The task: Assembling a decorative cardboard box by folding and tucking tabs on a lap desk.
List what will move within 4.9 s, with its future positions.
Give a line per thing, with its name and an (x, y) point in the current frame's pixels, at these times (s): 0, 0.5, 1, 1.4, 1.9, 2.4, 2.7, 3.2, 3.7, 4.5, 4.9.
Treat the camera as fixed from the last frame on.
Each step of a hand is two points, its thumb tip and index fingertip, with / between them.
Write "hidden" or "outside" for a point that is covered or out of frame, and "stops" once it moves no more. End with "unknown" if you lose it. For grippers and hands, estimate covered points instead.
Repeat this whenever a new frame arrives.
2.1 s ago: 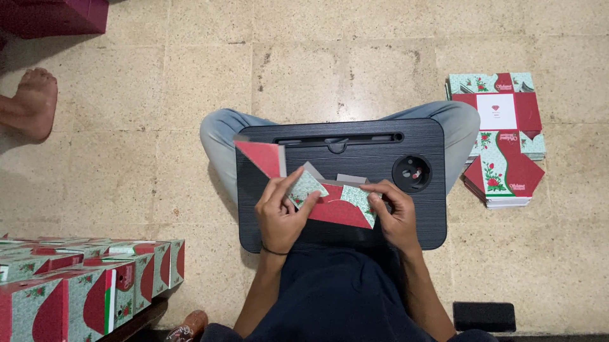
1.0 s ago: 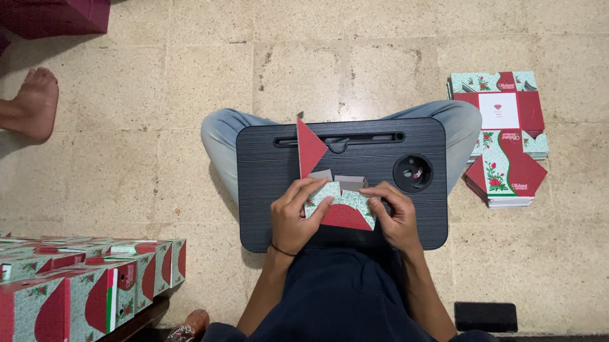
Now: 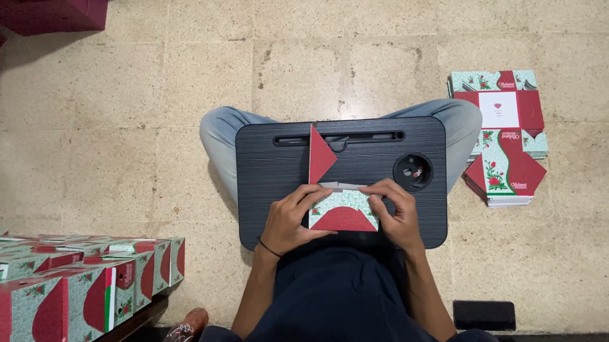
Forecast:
red and mint floral cardboard box: (341, 199) (340, 202) (341, 204) (337, 190) (333, 200) (342, 215) (344, 210) (350, 204) (350, 213) stops
left hand: (336, 231)/(334, 189) (331, 232)/(331, 191) (337, 236)/(344, 191) (304, 217)/(312, 183) (311, 226)/(316, 185) (307, 233)/(324, 198) (316, 218)/(314, 170) (330, 230)/(326, 192) (341, 221)/(348, 189) (336, 220)/(341, 187) (335, 217)/(339, 186)
right hand: (371, 195)/(360, 188) (368, 197)/(358, 193) (364, 201)/(354, 195) (421, 181)/(416, 170) (380, 215)/(380, 192) (371, 239)/(350, 213) (368, 235)/(359, 223) (358, 234)/(359, 205) (357, 226)/(358, 203) (358, 218)/(360, 195) (356, 217)/(359, 194)

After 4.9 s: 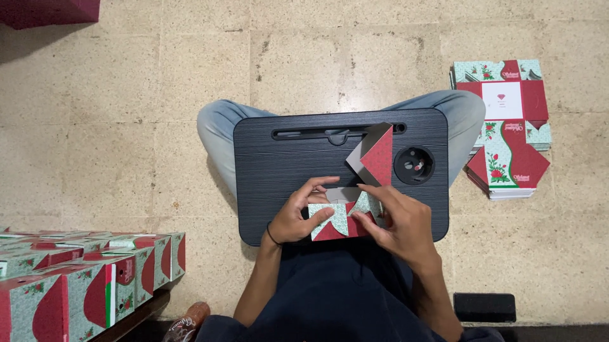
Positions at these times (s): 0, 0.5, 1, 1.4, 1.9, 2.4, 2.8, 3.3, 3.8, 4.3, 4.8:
red and mint floral cardboard box: (348, 206) (346, 204) (346, 201) (344, 196) (343, 195) (346, 196) stops
left hand: (334, 211)/(338, 180) (331, 206)/(330, 178) (327, 198)/(318, 175) (332, 199)/(325, 180) (334, 197)/(327, 181) (316, 186)/(319, 178) (340, 204)/(325, 178) (340, 199)/(326, 174) (334, 197)/(339, 186) (343, 208)/(346, 187) (337, 229)/(330, 191)
right hand: (356, 212)/(358, 189) (368, 203)/(366, 188) (368, 199)/(363, 188) (364, 199)/(359, 192) (357, 201)/(351, 197) (362, 204)/(358, 192) (359, 207)/(357, 194) (359, 206)/(356, 194) (359, 207)/(357, 196) (360, 205)/(357, 193) (363, 203)/(361, 192)

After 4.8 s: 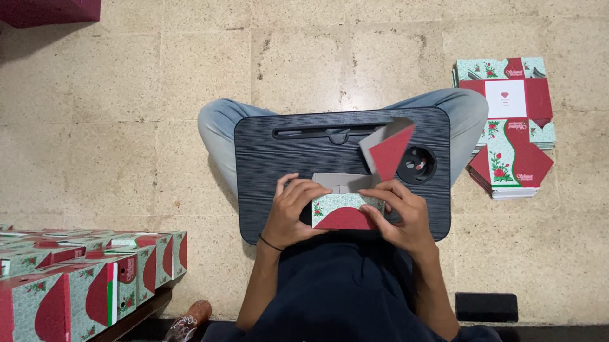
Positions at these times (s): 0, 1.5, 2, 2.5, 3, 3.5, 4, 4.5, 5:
red and mint floral cardboard box: (348, 198) (363, 186) (367, 203) (371, 212) (358, 203) (354, 190) (351, 194) (351, 196) (349, 204)
left hand: (338, 229)/(330, 191) (329, 188)/(320, 178) (317, 197)/(315, 175) (326, 216)/(333, 190) (336, 215)/(332, 178) (327, 186)/(323, 153) (323, 184)/(320, 158) (323, 187)/(318, 164) (323, 191)/(317, 167)
right hand: (364, 203)/(361, 193) (384, 192)/(382, 192) (397, 207)/(391, 209) (416, 229)/(409, 196) (385, 221)/(382, 177) (377, 188)/(378, 151) (382, 181)/(377, 163) (379, 184)/(380, 165) (378, 197)/(374, 173)

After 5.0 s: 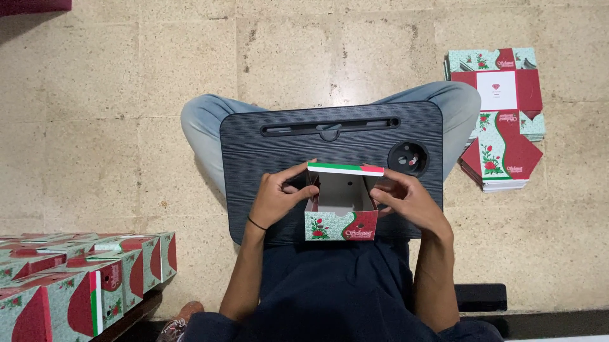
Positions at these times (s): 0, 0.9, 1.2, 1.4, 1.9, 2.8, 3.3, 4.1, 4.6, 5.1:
red and mint floral cardboard box: (343, 203) (340, 208) (340, 210) (343, 207) (344, 210) (344, 201) (345, 205) (344, 204) (338, 165) (336, 188)
left hand: (315, 190)/(308, 165) (308, 194)/(307, 169) (310, 202)/(309, 171) (300, 251)/(309, 164) (313, 240)/(310, 170) (318, 220)/(305, 166) (329, 240)/(317, 183) (329, 232)/(308, 175) (318, 202)/(315, 188) (304, 175)/(295, 149)
right hand: (372, 195)/(368, 170) (369, 199)/(365, 170) (371, 199)/(367, 169) (374, 196)/(371, 172) (374, 191)/(366, 170) (359, 240)/(384, 165) (357, 237)/(364, 181) (361, 226)/(373, 173) (368, 198)/(375, 182) (368, 179)/(379, 159)

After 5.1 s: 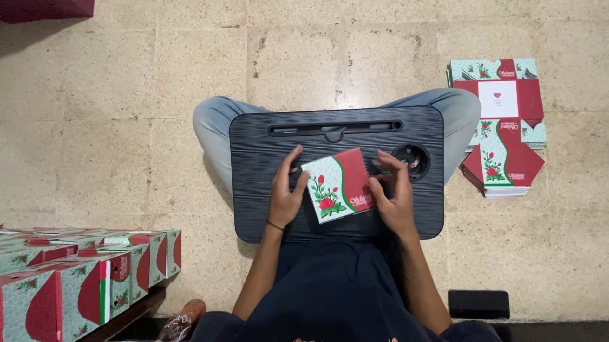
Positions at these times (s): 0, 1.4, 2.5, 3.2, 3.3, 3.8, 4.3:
red and mint floral cardboard box: (339, 185) (347, 190) (184, 211) outside outside outside hidden
left hand: (308, 173)/(300, 149) (362, 229)/(323, 166) (209, 216)/(155, 193) outside outside (35, 301)/outside (293, 164)/(273, 135)
right hand: (370, 178)/(381, 160) (363, 179)/(370, 173) (404, 175)/(407, 172) (403, 173)/(406, 172) (403, 174)/(406, 172) (430, 179)/(434, 177) (456, 188)/(473, 177)

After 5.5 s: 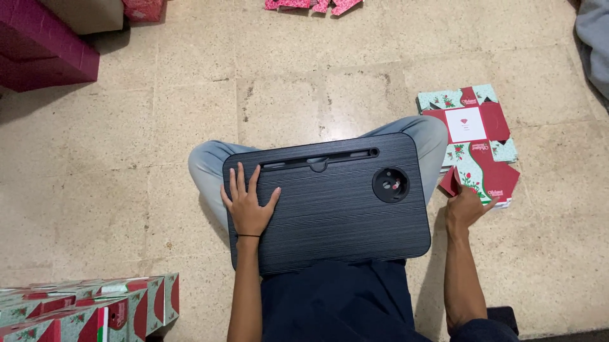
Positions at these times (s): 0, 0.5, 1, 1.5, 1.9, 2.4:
flat red and mint floral box blank: (471, 144) (470, 144) (466, 142) (473, 124) (392, 209) (324, 209)
right hand: (463, 190)/(459, 189) (465, 190)/(463, 189) (457, 179)/(462, 180) (521, 153)/(517, 169) (404, 199)/(407, 195) (368, 186)/(367, 170)

